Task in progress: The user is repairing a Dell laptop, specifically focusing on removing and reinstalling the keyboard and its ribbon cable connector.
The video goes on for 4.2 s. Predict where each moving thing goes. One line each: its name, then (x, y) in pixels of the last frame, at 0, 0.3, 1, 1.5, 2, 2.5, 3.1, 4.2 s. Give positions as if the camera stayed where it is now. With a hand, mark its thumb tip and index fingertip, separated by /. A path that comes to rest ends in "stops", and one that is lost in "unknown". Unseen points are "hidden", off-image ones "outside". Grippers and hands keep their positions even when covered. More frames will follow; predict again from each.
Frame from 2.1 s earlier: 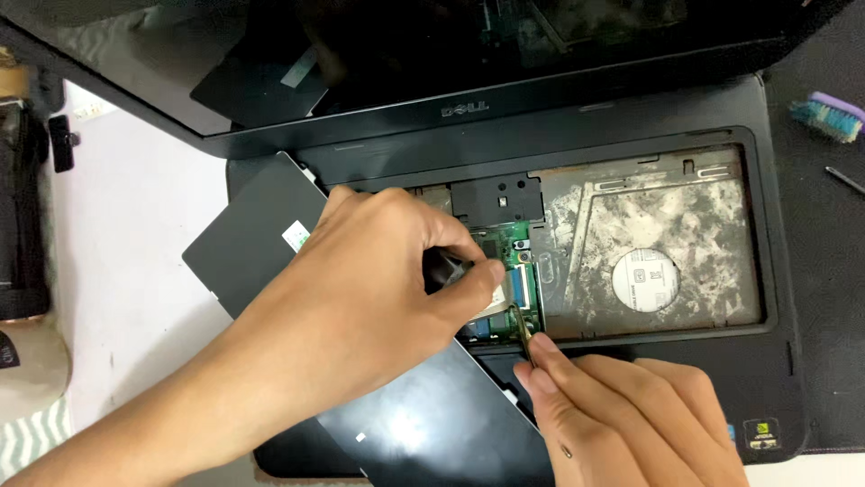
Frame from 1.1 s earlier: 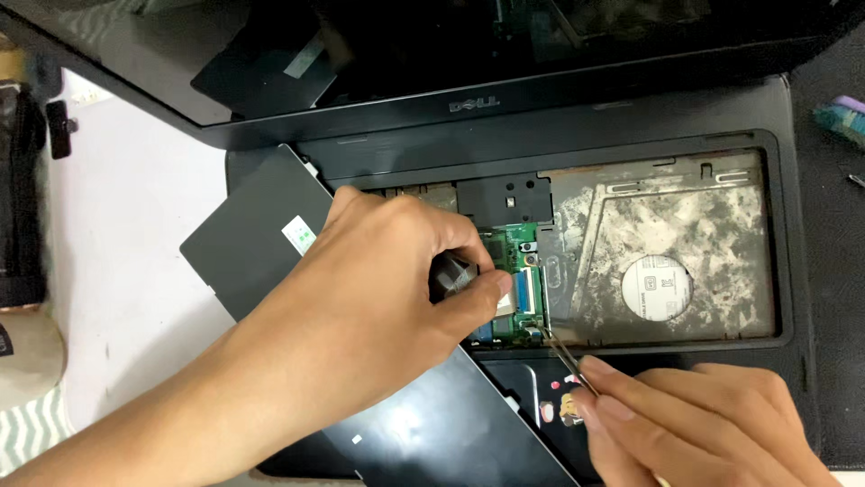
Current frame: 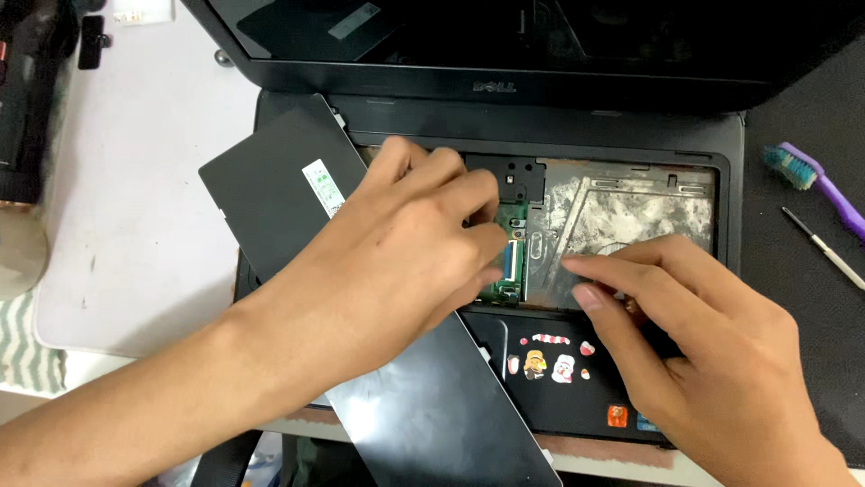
gold metal tweezers: (627, 304) (621, 311) (611, 318) (609, 319) (606, 321) (605, 322) hidden hidden
flat ribbon cable with blue tip: (504, 262) (507, 261) (489, 259) (490, 262) (497, 264) (491, 259) (503, 255) (481, 236)
left hand: (496, 265)/(458, 272) (482, 291)/(458, 277) (490, 280)/(453, 268) (496, 284)/(461, 283) (497, 290)/(481, 259) (499, 282)/(489, 264) (495, 271)/(459, 284) (482, 286)/(448, 283)
right hand: (589, 287)/(573, 265) (587, 288)/(563, 269) (587, 290)/(557, 273) (580, 293)/(554, 274) (574, 296)/(552, 274) (576, 297)/(555, 273) (519, 319)/(528, 270) (497, 333)/(502, 261)

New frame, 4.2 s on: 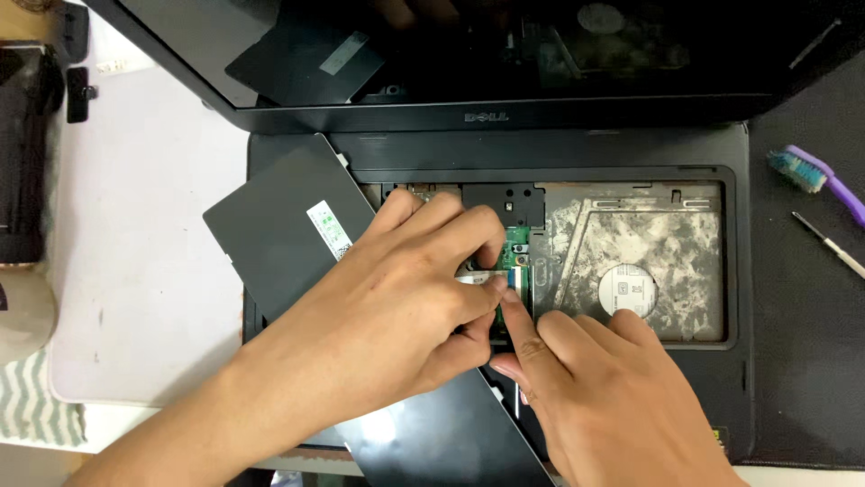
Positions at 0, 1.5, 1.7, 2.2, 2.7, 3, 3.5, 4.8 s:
left hand: (488, 328)/(454, 329) (489, 310)/(464, 296) (485, 309)/(460, 300) (484, 316)/(476, 298) (494, 322)/(482, 293) (488, 309)/(476, 296) (490, 309)/(496, 288) (499, 308)/(460, 305)
right hand: (507, 366)/(507, 294) (573, 346)/(547, 313) (571, 348)/(549, 312) (581, 348)/(549, 319) (616, 245)/(543, 283) (586, 236)/(544, 278) (626, 235)/(542, 270) (578, 267)/(544, 270)

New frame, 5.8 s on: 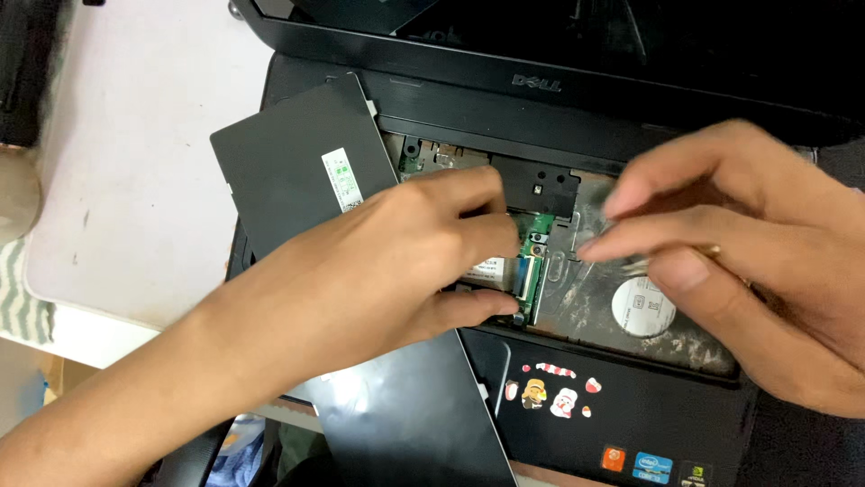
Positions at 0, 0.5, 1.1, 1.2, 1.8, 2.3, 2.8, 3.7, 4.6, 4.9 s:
gold metal tweezers: (662, 257) (570, 207) (541, 204) (535, 206) (540, 204) (537, 213) (531, 223) stops
left hand: (507, 309)/(476, 277) (497, 297)/(482, 288) (503, 298)/(480, 288) (504, 297)/(474, 286) (505, 299)/(477, 284) (500, 301)/(479, 285) (496, 300)/(488, 279) (500, 300)/(477, 281) (508, 291)/(481, 281) (503, 290)/(492, 271)
right hand: (634, 242)/(581, 231) (565, 195)/(558, 213) (530, 189)/(531, 218) (520, 189)/(529, 215) (527, 194)/(531, 221) (525, 194)/(533, 229) (523, 209)/(524, 235) (512, 211)/(510, 222) stops

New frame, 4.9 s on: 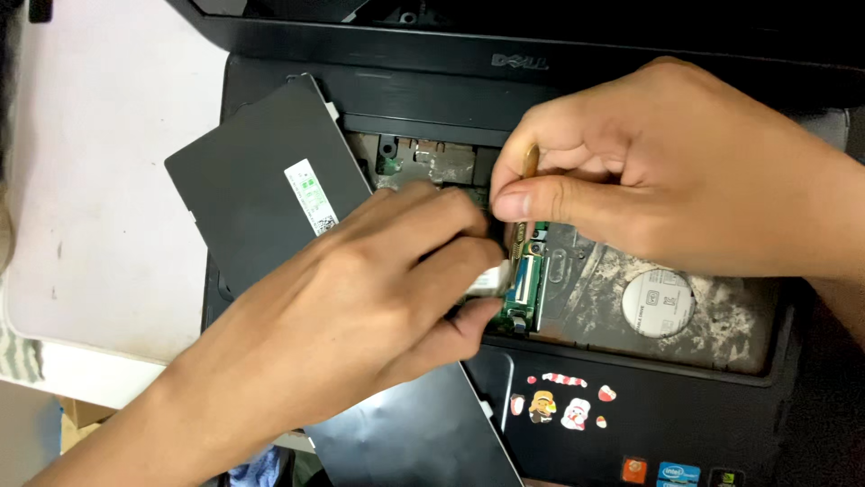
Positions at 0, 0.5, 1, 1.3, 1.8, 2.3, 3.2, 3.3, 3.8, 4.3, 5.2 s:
gold metal tweezers: (522, 221) (590, 144) (587, 155) (571, 201) (567, 187) (586, 176) (619, 157) (613, 156) (549, 196) (535, 201) (521, 197)
laptop keyboard with black backing: (357, 341) (357, 341) (357, 341) (357, 341) (357, 341) (357, 341) (371, 318) (369, 318) (361, 323) (356, 320) (358, 330)
flat ribbon cable with blue tip: (489, 280) (401, 180) (420, 249) (441, 271) (447, 266) (479, 300) (494, 279) (497, 275) (487, 289) (481, 287) (474, 293)
left hand: (500, 298)/(485, 279) (387, 201)/(401, 175) (394, 239)/(425, 256) (422, 273)/(451, 275) (421, 265)/(442, 271) (463, 320)/(453, 242) (493, 276)/(507, 219) (496, 267)/(501, 234) (485, 279)/(498, 235) (484, 272)/(495, 244) (486, 281)/(494, 255)
right hand: (506, 203)/(501, 217) (602, 79)/(543, 114) (532, 186)/(474, 187) (473, 288)/(490, 269) (511, 212)/(488, 266) (522, 270)/(530, 298) (599, 169)/(569, 214) (601, 193)/(567, 203) (541, 231)/(527, 218) (517, 233)/(522, 226) (515, 224)/(512, 214)

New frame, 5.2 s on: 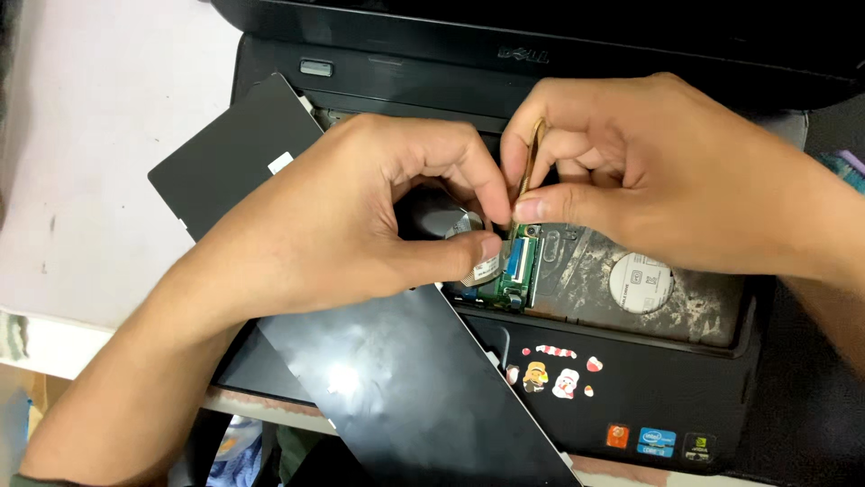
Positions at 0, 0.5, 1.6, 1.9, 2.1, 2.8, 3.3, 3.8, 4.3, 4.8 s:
gold metal tweezers: (524, 183) (526, 179) (530, 177) (532, 176) (533, 180) (544, 178) (541, 184) stops
laptop keyboard with black backing: (359, 311) (364, 309) (366, 321) (367, 322) (365, 324) (379, 326) stops
flat ribbon cable with blue tip: (484, 266) (486, 270) (491, 263) (495, 259) (496, 262) (504, 265) (503, 265) (498, 267) stops
left hand: (494, 256)/(504, 231) (507, 249)/(508, 232) (505, 263)/(502, 218) (488, 255)/(500, 229) (491, 262)/(493, 233) (495, 262)/(500, 229) (492, 261)/(501, 226) (500, 261)/(491, 247) (496, 249)/(498, 235) (498, 245)/(498, 229)
right hand: (517, 209)/(515, 199) (521, 209)/(515, 201) (520, 202)/(519, 199) (523, 205)/(516, 188) (526, 211)/(515, 193) (533, 210)/(527, 201) stops

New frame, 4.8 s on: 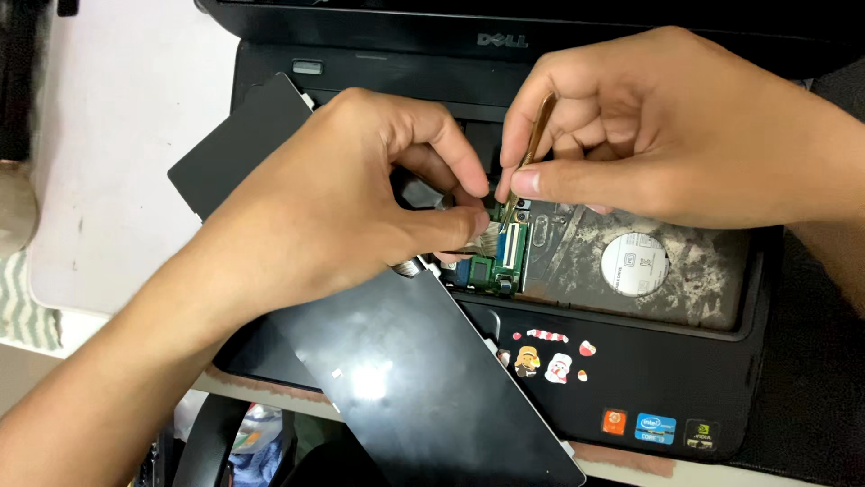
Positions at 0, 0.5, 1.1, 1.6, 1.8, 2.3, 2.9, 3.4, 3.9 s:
gold metal tweezers: (526, 162) (528, 164) (532, 162) (531, 164) (531, 164) (534, 142) (531, 150) (527, 151) (522, 155)
laptop keyboard with black backing: (374, 306) (376, 306) (375, 307) (374, 305) (373, 305) (370, 306) (365, 303) (356, 300) (352, 301)
flat ribbon cable with blue tip: (484, 241) (483, 241) (487, 243) (486, 245) (485, 244) (483, 246) (479, 248) (472, 248) (467, 249)
left hand: (485, 222)/(485, 206) (488, 227)/(486, 208) (488, 227)/(485, 213) (487, 230)/(484, 215) (484, 229)/(484, 213) (483, 230)/(483, 213) (484, 241)/(484, 217) (483, 239)/(476, 214) (479, 238)/(474, 219)
right hand: (517, 192)/(509, 180) (522, 192)/(510, 179) (522, 190)/(515, 178) (523, 194)/(511, 181) (520, 193)/(513, 182) (511, 166)/(517, 163) (519, 174)/(515, 161) (509, 179)/(514, 166) (505, 183)/(510, 169)

